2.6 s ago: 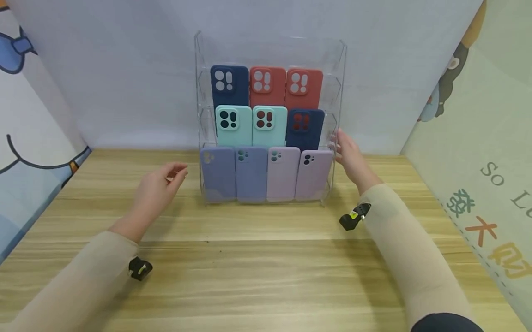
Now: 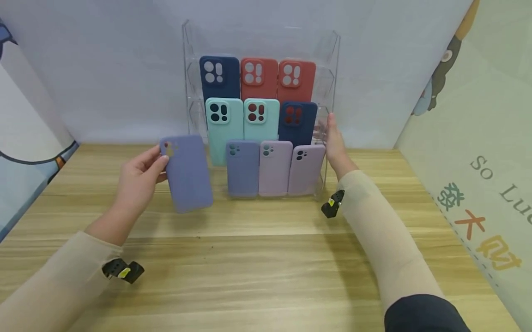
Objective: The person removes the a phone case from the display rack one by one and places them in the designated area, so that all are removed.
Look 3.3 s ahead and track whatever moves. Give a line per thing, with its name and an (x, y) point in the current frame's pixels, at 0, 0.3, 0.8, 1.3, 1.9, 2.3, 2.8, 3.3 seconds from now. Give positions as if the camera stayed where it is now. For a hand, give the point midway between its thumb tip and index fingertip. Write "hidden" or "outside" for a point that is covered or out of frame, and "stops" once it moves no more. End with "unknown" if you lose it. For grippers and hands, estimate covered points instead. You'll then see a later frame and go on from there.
blue-violet phone case: (188, 172) (182, 183) (172, 196) (166, 204) (156, 211) (147, 216) (137, 219) (127, 222)
left hand: (171, 152) (167, 160) (158, 171) (154, 177) (146, 183) (137, 187) (130, 190) (122, 194)

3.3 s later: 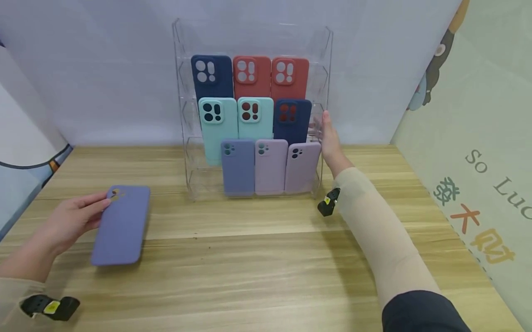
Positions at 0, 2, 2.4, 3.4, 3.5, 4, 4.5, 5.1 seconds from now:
blue-violet phone case: (122, 224) (85, 237) (86, 241) (77, 246) stops
left hand: (117, 196) (88, 206) (89, 212) (86, 203) (92, 199) (140, 182) (181, 176) (206, 167)

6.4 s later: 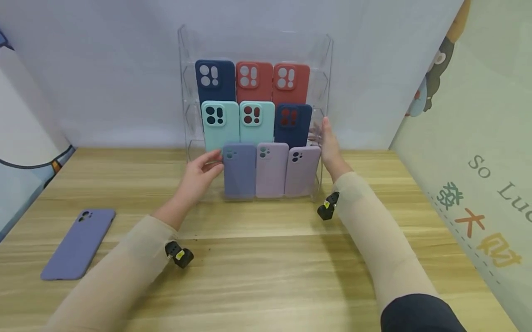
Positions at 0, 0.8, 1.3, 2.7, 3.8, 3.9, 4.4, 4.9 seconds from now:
blue-violet phone case: (239, 170) (240, 171) (235, 168) (228, 175) (207, 208) (204, 211) (192, 218) (170, 224)
left hand: (222, 159) (229, 165) (225, 162) (216, 167) (195, 192) (192, 195) (179, 200) (158, 203)

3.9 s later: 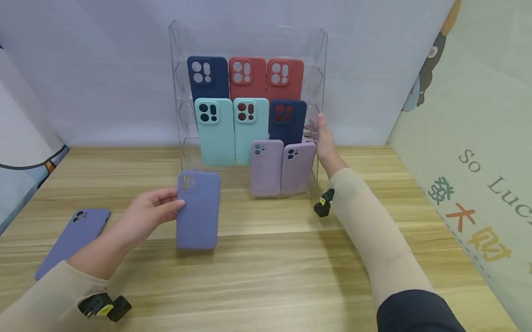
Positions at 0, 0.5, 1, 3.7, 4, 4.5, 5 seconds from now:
blue-violet phone case: (198, 210) (186, 217) (164, 222) (115, 243) stops
left hand: (187, 193) (174, 199) (153, 202) (115, 202) (127, 194) (186, 181) (230, 172)

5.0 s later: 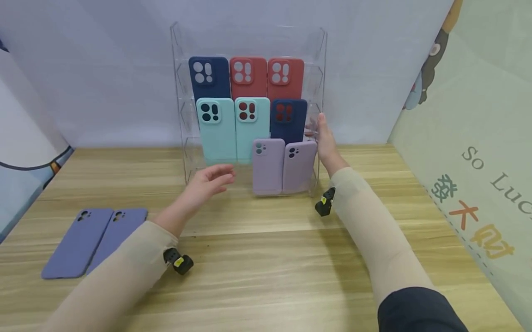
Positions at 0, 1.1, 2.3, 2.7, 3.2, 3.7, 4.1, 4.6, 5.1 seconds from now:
light lilac phone case: (268, 167) (265, 167) (245, 180) (232, 192) (208, 209) (185, 219) (173, 226) (163, 240) (161, 244)
left hand: (232, 171) (253, 167) (233, 177) (220, 187) (199, 200) (175, 206) (164, 210) (151, 217) (143, 219)

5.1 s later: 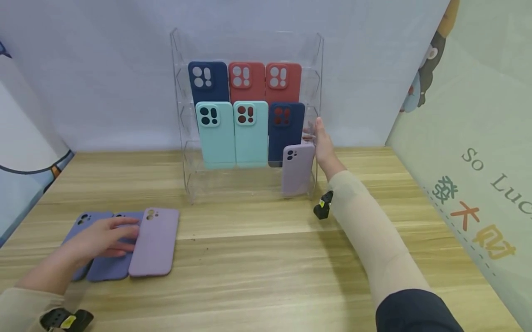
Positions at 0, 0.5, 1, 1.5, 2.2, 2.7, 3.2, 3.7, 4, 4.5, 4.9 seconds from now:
light lilac phone case: (298, 170) (298, 170) (298, 170) (298, 170) (298, 170) (297, 169) (293, 168) (269, 168) (258, 181) (231, 209) (211, 226)
left hand: (142, 222) (137, 216) (155, 201) (222, 191) (273, 175) (284, 170) (279, 167) (257, 169) (245, 180) (219, 200) (202, 212)

